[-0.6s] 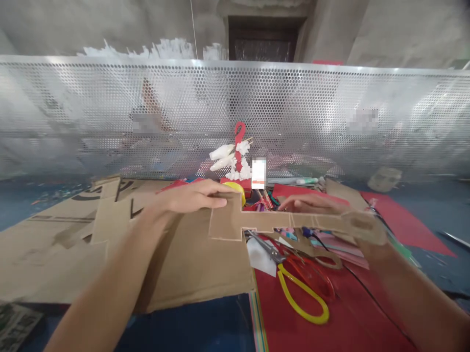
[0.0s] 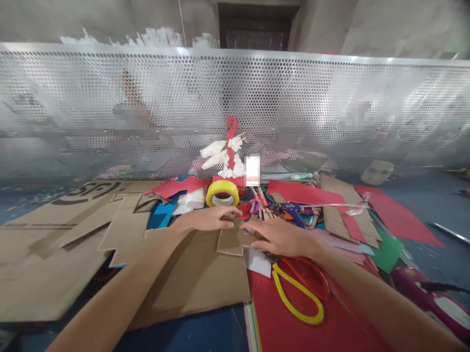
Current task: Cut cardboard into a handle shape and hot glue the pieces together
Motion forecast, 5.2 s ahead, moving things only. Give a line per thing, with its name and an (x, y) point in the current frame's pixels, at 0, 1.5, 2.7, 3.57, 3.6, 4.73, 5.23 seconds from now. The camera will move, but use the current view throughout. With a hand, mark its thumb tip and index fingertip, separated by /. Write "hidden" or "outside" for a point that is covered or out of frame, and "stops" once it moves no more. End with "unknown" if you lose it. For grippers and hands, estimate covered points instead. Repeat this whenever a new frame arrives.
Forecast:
large notched cardboard sheet: (195, 269) (190, 278) (194, 269) (192, 268) (192, 268) (189, 260) (183, 253)
cardboard handle cutout with hooked end: (241, 241) (235, 249) (238, 245) (236, 243) (236, 243) (255, 223) (253, 212)
left hand: (234, 227)/(243, 216) (224, 236)/(239, 225) (230, 232)/(235, 228) (231, 230)/(233, 226) (231, 230)/(232, 226) (224, 221)/(225, 218) (217, 213)/(222, 209)
right hand: (252, 248)/(239, 230) (245, 257)/(230, 238) (245, 250)/(232, 235) (244, 248)/(231, 233) (244, 248)/(231, 233) (288, 219)/(295, 229) (240, 234)/(231, 233)

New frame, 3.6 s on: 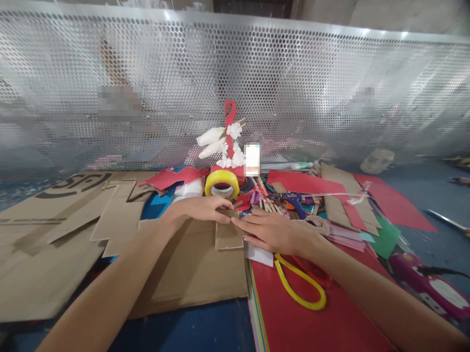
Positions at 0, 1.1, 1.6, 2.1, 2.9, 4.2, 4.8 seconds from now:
large notched cardboard sheet: (192, 260) (189, 253) (182, 247) (185, 250) (192, 253) (193, 258) (194, 257)
cardboard handle cutout with hooked end: (237, 235) (257, 214) (254, 202) (255, 205) (245, 226) (262, 227) (261, 227)
pink marker pen: hidden hidden hidden hidden (253, 241) (235, 267) (245, 266)
left hand: (232, 222)/(233, 217) (224, 212)/(225, 209) (217, 204)/(222, 200) (218, 207)/(222, 204) (228, 221)/(233, 214) (230, 222)/(234, 217) (230, 223)/(231, 220)
right hand: (246, 239)/(232, 225) (292, 209)/(299, 219) (240, 225)/(232, 224) (232, 222)/(228, 219) (240, 251)/(249, 252) (232, 275)/(229, 272) (242, 272)/(240, 272)

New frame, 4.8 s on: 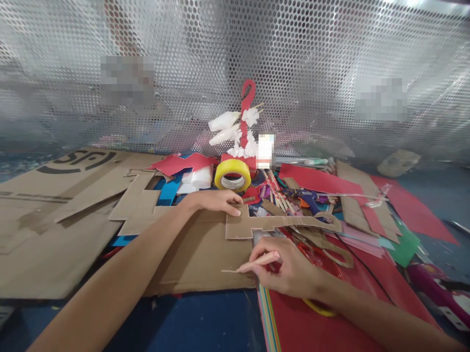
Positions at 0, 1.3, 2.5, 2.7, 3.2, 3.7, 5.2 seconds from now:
large notched cardboard sheet: (202, 247) (201, 248) (203, 240) (208, 232) (208, 227) (207, 228) (205, 231)
cardboard handle cutout with hooked end: (273, 222) (274, 222) (260, 215) (264, 211) (265, 209) (263, 207) (278, 208)
pink marker pen: (258, 262) (272, 259) (258, 190) (265, 187) (266, 185) (293, 211) (255, 249)
left hand: (241, 216)/(241, 212) (241, 215)/(240, 212) (243, 207)/(244, 202) (247, 201)/(245, 196) stops
right hand: (255, 268)/(253, 268) (265, 263)/(265, 272) (249, 210)/(258, 196) (255, 205)/(264, 190) (256, 203)/(265, 191) (288, 210)/(274, 216) (251, 256)/(252, 256)

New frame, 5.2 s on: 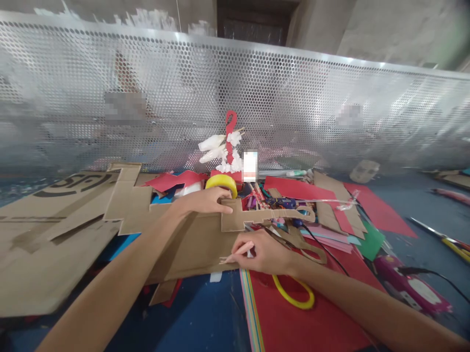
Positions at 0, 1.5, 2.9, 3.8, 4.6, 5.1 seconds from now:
pink marker pen: (239, 252) (250, 250) (253, 248) (251, 249) (250, 249) (255, 247)
right hand: (236, 259)/(237, 259) (244, 257)/(246, 257) (251, 254)/(251, 255) (248, 255)/(249, 256) (247, 255)/(249, 256) (252, 253)/(254, 254)

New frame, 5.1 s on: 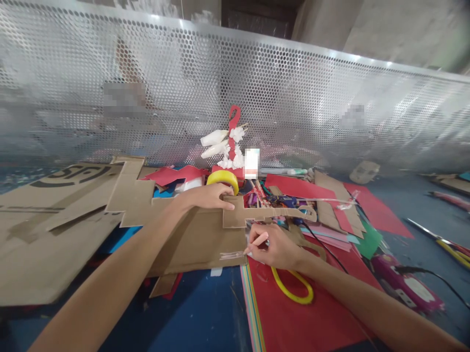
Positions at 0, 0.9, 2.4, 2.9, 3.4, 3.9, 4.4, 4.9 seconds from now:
cardboard handle cutout with hooked end: (263, 212) (238, 212) (260, 213) stops
pink marker pen: (256, 243) (246, 210) (234, 241) (233, 249) (234, 246) (234, 253) (233, 236) (234, 238)
right hand: (253, 249)/(255, 250) (240, 211)/(240, 215) (235, 244)/(228, 244) (235, 249)/(229, 250) (236, 250)/(229, 251) (235, 253)/(230, 254) (235, 240)/(229, 239) (234, 241)/(229, 241)

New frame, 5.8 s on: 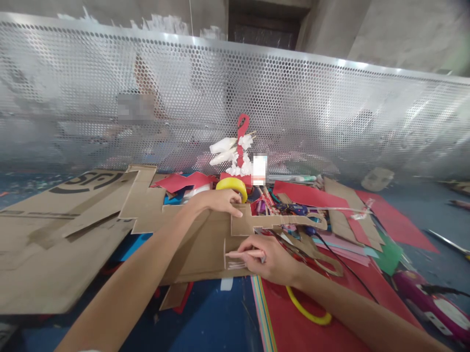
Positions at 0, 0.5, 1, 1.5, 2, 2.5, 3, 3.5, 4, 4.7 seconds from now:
large notched cardboard sheet: (206, 245) (207, 246) (206, 246) (205, 246) (205, 241) (203, 247) (196, 251) (214, 252) (216, 253) (213, 259)
cardboard handle cutout with hooked end: (270, 221) (270, 221) (271, 220) (271, 220) (268, 210) (267, 214) (279, 214) (328, 230) stops
pink marker pen: (245, 254) (245, 258) (245, 240) (245, 245) (270, 245) (286, 198) (282, 198) (262, 209) (266, 210) (258, 213)
left hand: (242, 217)/(240, 210) (242, 217)/(238, 210) (243, 217)/(241, 212) (243, 217)/(243, 211) (239, 205)/(238, 201) (249, 201)/(241, 203) (223, 225)/(233, 202) (239, 222)/(239, 208) (228, 233)/(226, 228) (229, 234)/(226, 227)
right hand: (248, 260)/(242, 261) (247, 260)/(240, 259) (245, 246)/(239, 241) (245, 248)/(239, 245) (271, 254)/(260, 255) (281, 222)/(275, 212) (293, 225)/(288, 218) (250, 231)/(258, 221) (263, 211)/(255, 212) (255, 214)/(256, 216)

